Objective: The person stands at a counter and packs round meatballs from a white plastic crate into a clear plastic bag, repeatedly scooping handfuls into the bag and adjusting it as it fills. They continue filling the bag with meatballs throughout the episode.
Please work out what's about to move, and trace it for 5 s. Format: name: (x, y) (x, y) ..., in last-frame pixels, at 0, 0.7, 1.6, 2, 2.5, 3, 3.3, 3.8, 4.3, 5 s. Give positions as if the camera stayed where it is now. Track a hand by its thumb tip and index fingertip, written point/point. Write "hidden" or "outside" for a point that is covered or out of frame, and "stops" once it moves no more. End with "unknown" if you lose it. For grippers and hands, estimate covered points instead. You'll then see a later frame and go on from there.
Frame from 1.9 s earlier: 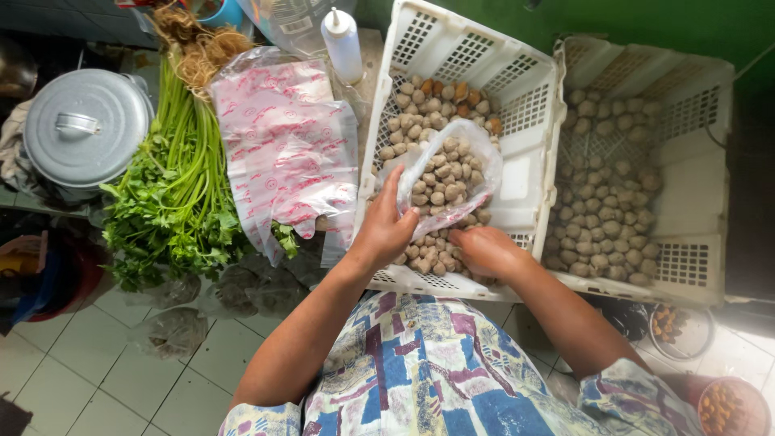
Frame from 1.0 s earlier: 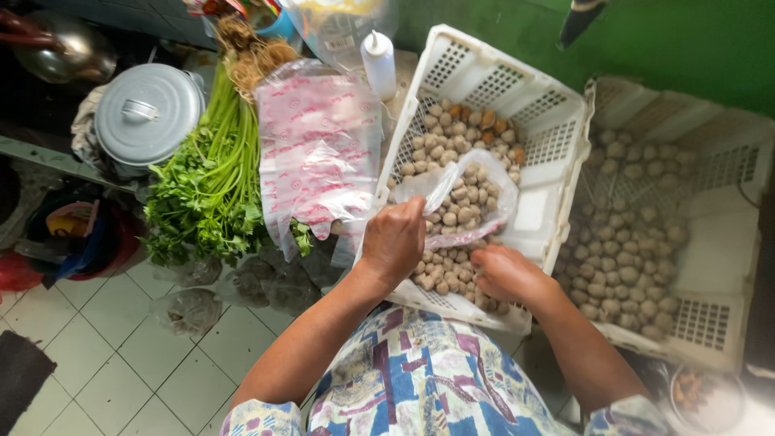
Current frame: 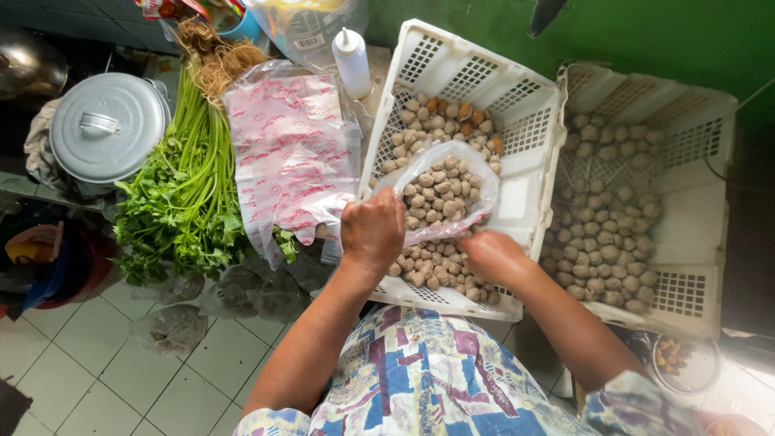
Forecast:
right hand: (471, 261)/(465, 249) (458, 243)/(455, 238) (471, 259)/(461, 252) (478, 232)/(474, 229) (478, 254)/(466, 250) (487, 250)/(481, 247) (482, 254)/(483, 259) (501, 237)/(495, 236) (493, 283)/(489, 269) (482, 227)/(481, 217)

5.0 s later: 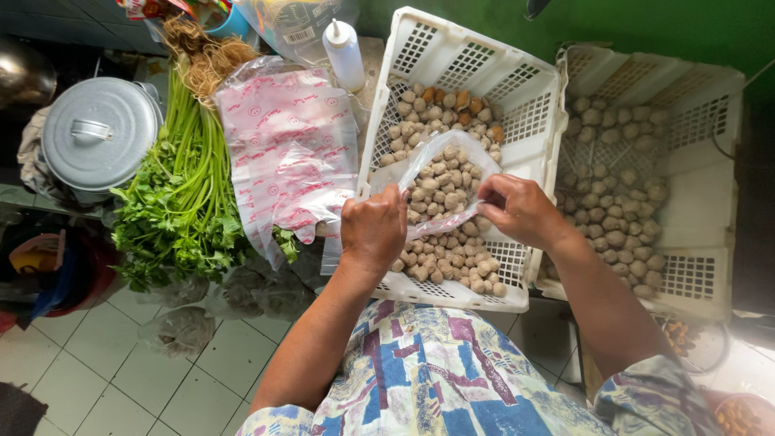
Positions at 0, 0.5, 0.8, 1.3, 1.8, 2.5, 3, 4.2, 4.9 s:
right hand: (482, 216)/(481, 206) (478, 222)/(473, 218) (470, 244)/(470, 231) (410, 256)/(397, 246) (440, 224)/(434, 205) (435, 275)/(431, 264) (435, 278)/(425, 273) (470, 244)/(470, 245) (442, 233)/(442, 230)

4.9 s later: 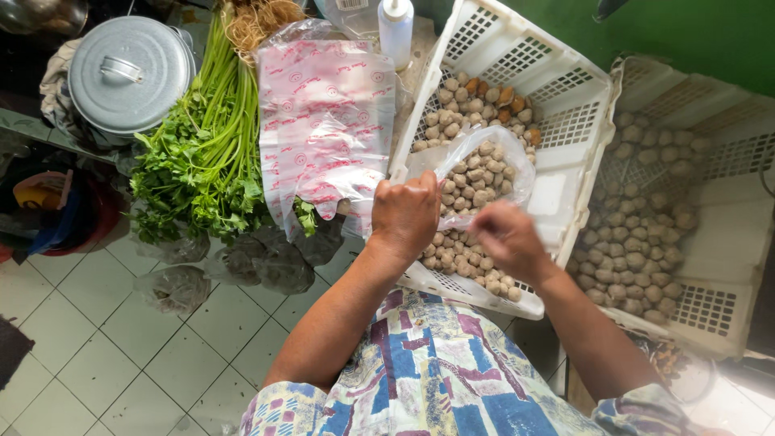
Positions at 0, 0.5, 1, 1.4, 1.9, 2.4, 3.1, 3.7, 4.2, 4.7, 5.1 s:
right hand: (469, 230)/(469, 227) (432, 265)/(426, 250) (443, 255)/(436, 243) (426, 245)/(423, 243) (442, 254)/(437, 235) (441, 274)/(431, 262) (446, 249)/(434, 234) (466, 260)/(471, 250) (448, 273)/(438, 264) (464, 248)/(458, 230) (469, 269)/(457, 258)

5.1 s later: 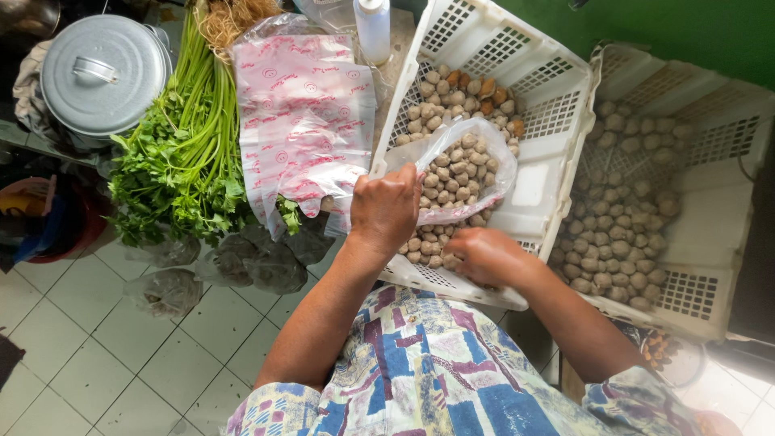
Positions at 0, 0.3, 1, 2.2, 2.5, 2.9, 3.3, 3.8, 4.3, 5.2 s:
clear plastic bag of meatballs: (460, 172) (464, 169) (455, 178) (446, 181) (444, 183) (452, 182) (462, 167) (466, 173) (478, 165) (473, 172)
left hand: (418, 176)/(409, 183) (415, 181)/(415, 165) (416, 188)/(423, 181) (403, 192)/(406, 185) (390, 183)/(403, 180) (398, 185)/(408, 184) (422, 156)/(436, 153) (445, 170)/(450, 164) (437, 125)/(449, 133) (433, 139)/(444, 137)
right hand: (455, 261)/(444, 251) (448, 260)/(436, 252) (444, 272)/(427, 264) (456, 235)/(457, 227) (447, 273)/(445, 269) (458, 259)/(453, 256) (477, 159)/(482, 134) (497, 145)/(516, 123) (525, 166)/(538, 146) (444, 266)/(443, 255)

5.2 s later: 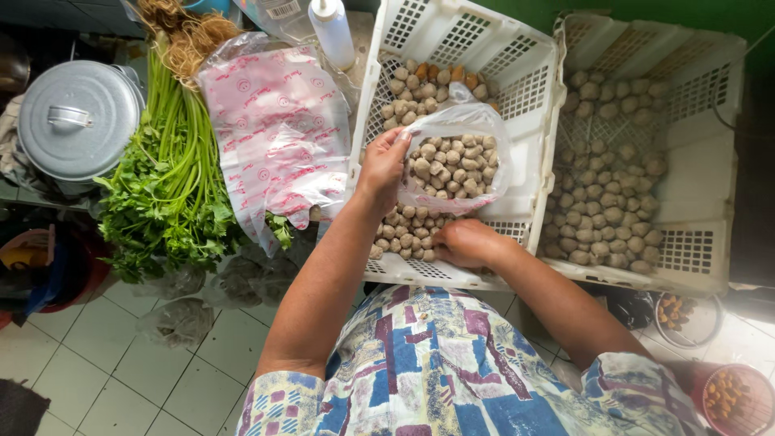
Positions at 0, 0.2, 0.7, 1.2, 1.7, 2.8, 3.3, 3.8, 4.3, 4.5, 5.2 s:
right hand: (440, 257)/(437, 247) (436, 264)/(435, 255) (443, 231)/(441, 224) (433, 264)/(426, 262) (415, 254)/(405, 239) (448, 189)/(451, 176) (396, 223)/(387, 216) (442, 204)/(439, 185) (415, 220)/(400, 209) (427, 251)/(425, 238) (428, 225)/(420, 219)

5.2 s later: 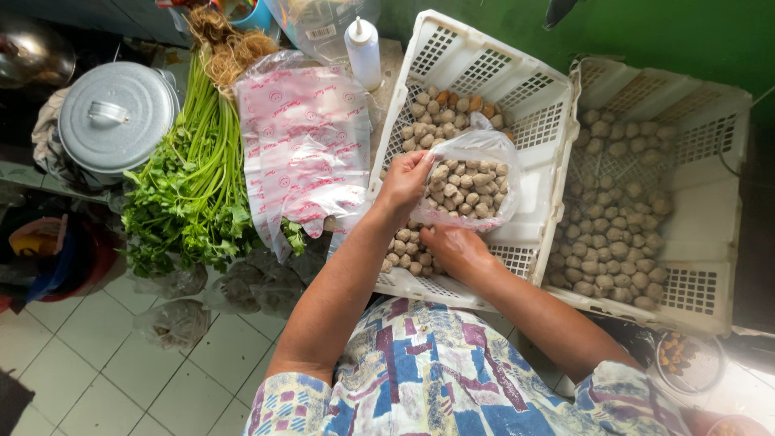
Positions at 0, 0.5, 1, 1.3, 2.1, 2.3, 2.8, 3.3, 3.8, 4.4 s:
left hand: (433, 154)/(446, 156) (434, 154)/(447, 157) (430, 154)/(444, 158) (431, 153)/(445, 157) (431, 150)/(448, 153) (433, 148)/(450, 151) (432, 148)/(447, 150) (429, 151)/(446, 154) (424, 153)/(438, 154) (429, 187)/(422, 161)
right hand: (438, 245)/(431, 238) (462, 229)/(459, 204) (445, 237)/(440, 232) (450, 254)/(439, 242) (431, 239)/(430, 234) (450, 276)/(447, 266) (407, 230)/(403, 225) (454, 238)/(455, 217) (401, 234)/(394, 230) (456, 225)/(455, 205)

